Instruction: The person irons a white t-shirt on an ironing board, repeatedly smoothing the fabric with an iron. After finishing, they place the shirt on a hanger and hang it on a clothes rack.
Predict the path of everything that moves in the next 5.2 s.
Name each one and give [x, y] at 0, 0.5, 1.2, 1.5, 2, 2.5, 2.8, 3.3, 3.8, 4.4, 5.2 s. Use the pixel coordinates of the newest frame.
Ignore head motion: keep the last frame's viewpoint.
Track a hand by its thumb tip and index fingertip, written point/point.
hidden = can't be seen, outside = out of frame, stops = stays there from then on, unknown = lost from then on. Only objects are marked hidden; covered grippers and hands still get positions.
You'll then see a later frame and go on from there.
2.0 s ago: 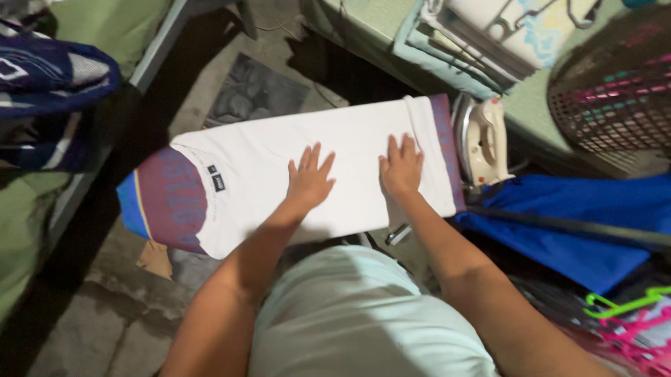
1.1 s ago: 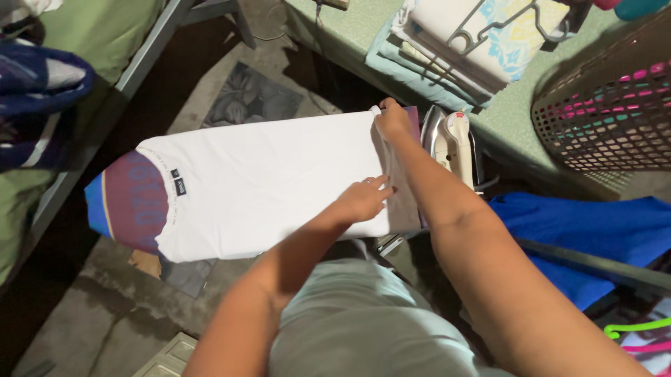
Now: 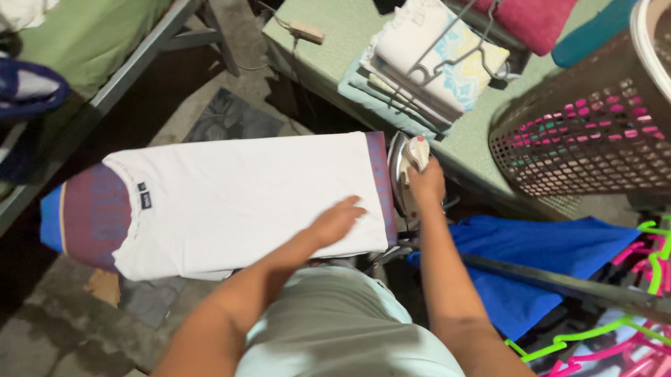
white t-shirt: [252, 204] [252, 204] [268, 244] [277, 246] [255, 235] [197, 247] [186, 261] stops
cream clothes iron: [411, 173] [398, 201] [171, 252] [162, 274] [121, 309] [126, 310] [232, 241] [238, 236] [199, 252] [307, 196] [289, 248]
left hand: [351, 220]/[365, 211] [248, 236]/[249, 224] [157, 283]/[141, 280] [162, 273]/[153, 275] [159, 272]/[150, 275] [134, 277]/[126, 268] [187, 265]/[173, 249] [185, 268]/[169, 247] [191, 206]/[200, 181] [226, 235]/[225, 206] [194, 232]/[187, 205]
right hand: [413, 167]/[429, 159] [410, 186]/[415, 175] [197, 220]/[212, 207] [187, 245]/[204, 226] [157, 278]/[171, 254] [166, 276]/[177, 259] [251, 205]/[270, 194] [252, 203]/[273, 194] [217, 223]/[236, 213] [314, 168]/[333, 164] [304, 251]/[314, 230]

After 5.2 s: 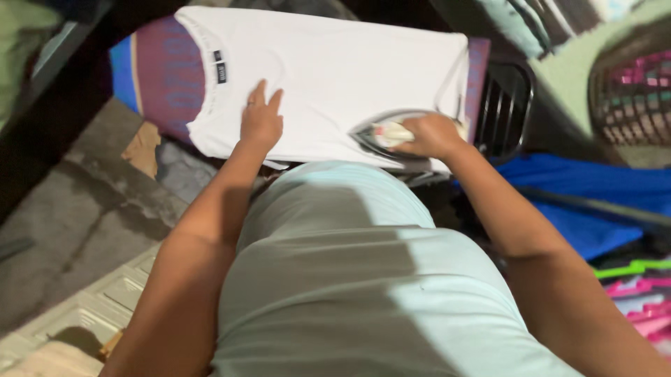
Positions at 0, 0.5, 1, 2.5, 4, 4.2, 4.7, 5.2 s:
white t-shirt: [327, 89] [313, 101] [301, 93] [339, 112] [311, 137] [308, 142] [326, 149] [321, 144]
cream clothes iron: [398, 136] [360, 136] [292, 136] [391, 115] [339, 136] [330, 135] [276, 110] [235, 109]
left hand: [280, 120]/[277, 90] [222, 131]/[205, 128] [214, 144]/[203, 140] [265, 131]/[247, 127] [223, 113]/[210, 103] [218, 116]/[199, 111] [224, 149]/[226, 155] [239, 153]/[226, 157]
right hand: [394, 152]/[405, 134] [353, 149]/[367, 133] [279, 140]/[294, 123] [381, 102]/[402, 101] [330, 133]/[344, 123] [318, 134]/[336, 127] [264, 112]/[279, 95] [225, 114]/[241, 101]

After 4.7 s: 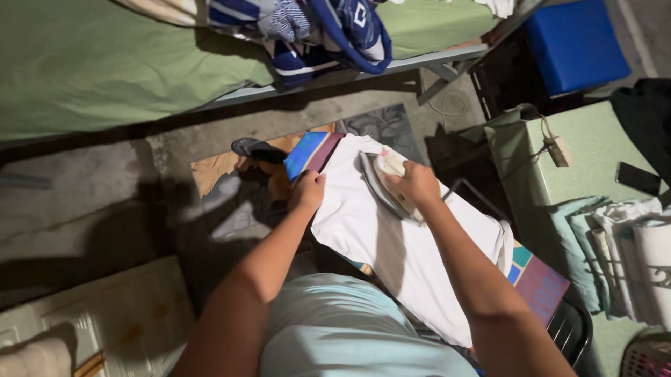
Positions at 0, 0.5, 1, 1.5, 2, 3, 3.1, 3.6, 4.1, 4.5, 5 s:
white t-shirt: [409, 236] [406, 227] [409, 215] [384, 211] [391, 206] [394, 208] [399, 208] [386, 224] [398, 171] [404, 191] [404, 191]
cream clothes iron: [393, 182] [366, 162] [386, 160] [400, 192] [324, 231] [316, 213] [315, 206] [331, 207] [373, 202] [473, 228] [578, 314]
left hand: [325, 175]/[319, 178] [330, 184]/[317, 178] [314, 198]/[311, 207] [288, 198]/[290, 195] [278, 197]/[275, 195] [287, 183]/[283, 184] [286, 181]/[281, 182] [287, 173]/[281, 172] [285, 163]/[279, 163] [354, 184]/[358, 185] [440, 243]/[444, 245]
right hand: [386, 178]/[402, 173] [361, 160]/[375, 158] [386, 149]/[400, 142] [399, 175]/[408, 169] [324, 228]/[334, 210] [327, 213]/[331, 193] [323, 204]/[336, 186] [341, 211]/[350, 193] [360, 193]/[374, 186] [461, 202]/[478, 205] [554, 278]/[562, 289]

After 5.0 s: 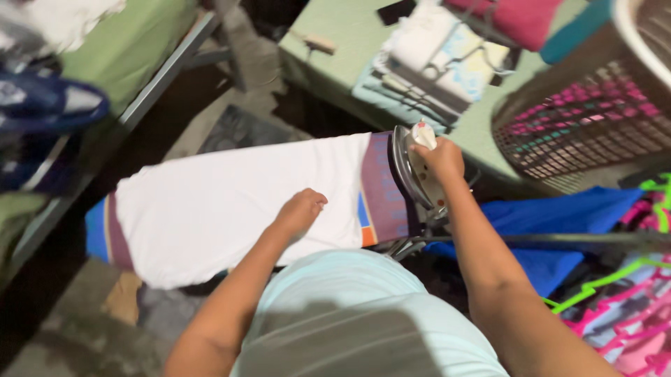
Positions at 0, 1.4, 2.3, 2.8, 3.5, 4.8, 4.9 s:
white t-shirt: [246, 207] [246, 207] [254, 187] [255, 189] [213, 80] [269, 183] [265, 181]
cream clothes iron: [419, 168] [430, 155] [435, 152] stops
left hand: [318, 206]/[323, 203] [315, 201]/[319, 196] [224, 248]/[230, 239] [222, 242]/[220, 232] [96, 73]/[58, 44] [257, 230]/[251, 223] [295, 224]/[292, 208]
right hand: [413, 148]/[428, 147] [426, 155]/[448, 145] [350, 235]/[351, 230] [386, 216]/[381, 201] [400, 25]/[394, 16] [372, 218]/[384, 222] [370, 220]/[383, 220]

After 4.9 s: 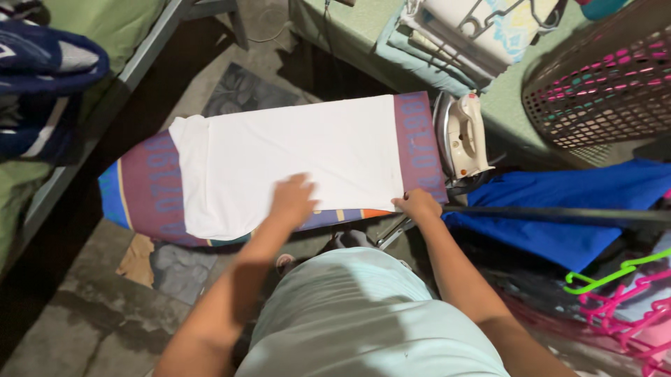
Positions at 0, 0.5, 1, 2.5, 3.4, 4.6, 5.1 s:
white t-shirt: [288, 160] [288, 143] [294, 119] [243, 177] stops
cream clothes iron: [462, 136] [462, 136] [462, 136] [313, 153] [343, 142] [314, 179] [335, 162]
left hand: [317, 204]/[314, 188] [376, 205]/[386, 182] [378, 207]/[387, 179] [273, 211]/[244, 197] [269, 212]/[237, 200] [256, 222]/[235, 196] [248, 245]/[233, 194]
right hand: [393, 202]/[405, 202] [393, 101]/[394, 104] [388, 92]/[392, 96] [307, 148]/[318, 136] [337, 137]/[345, 125] [304, 174]/[315, 165] [328, 153]/[339, 143]

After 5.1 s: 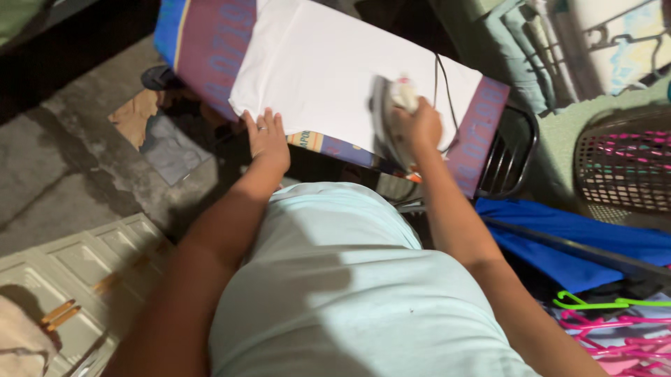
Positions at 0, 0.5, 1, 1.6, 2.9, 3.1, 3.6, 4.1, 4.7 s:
cream clothes iron: [399, 123] [452, 155] [437, 150] [419, 153] [388, 87] [430, 66] [424, 89] [422, 150] [396, 147]
left hand: [271, 172]/[276, 114] [320, 136]/[320, 126] [333, 126]/[338, 120] [335, 124]/[334, 125] [331, 149]/[330, 147] [327, 147]/[326, 145] [324, 138]/[325, 134] [322, 140]/[322, 137] [319, 135]/[319, 131]
right hand: [395, 110]/[411, 104] [453, 138]/[465, 137] [429, 155]/[442, 147] [410, 158]/[423, 147] [383, 89]/[387, 73] [422, 63]/[431, 51] [417, 95]/[423, 79] [416, 160]/[420, 141] [386, 153]/[398, 141]

